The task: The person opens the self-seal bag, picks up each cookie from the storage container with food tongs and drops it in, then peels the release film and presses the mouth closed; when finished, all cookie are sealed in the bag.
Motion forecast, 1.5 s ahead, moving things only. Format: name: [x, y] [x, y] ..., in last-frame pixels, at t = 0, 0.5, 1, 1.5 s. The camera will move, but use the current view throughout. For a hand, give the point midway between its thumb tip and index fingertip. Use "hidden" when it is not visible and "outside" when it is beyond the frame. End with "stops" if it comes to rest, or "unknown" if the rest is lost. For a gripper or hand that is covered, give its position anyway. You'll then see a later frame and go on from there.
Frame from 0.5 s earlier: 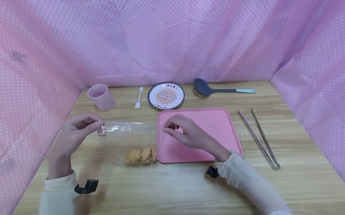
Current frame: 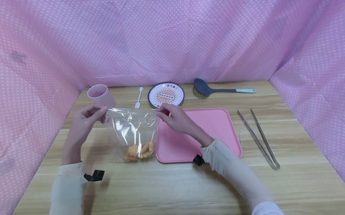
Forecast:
left hand: [103, 111] [110, 107] [114, 108] [115, 109]

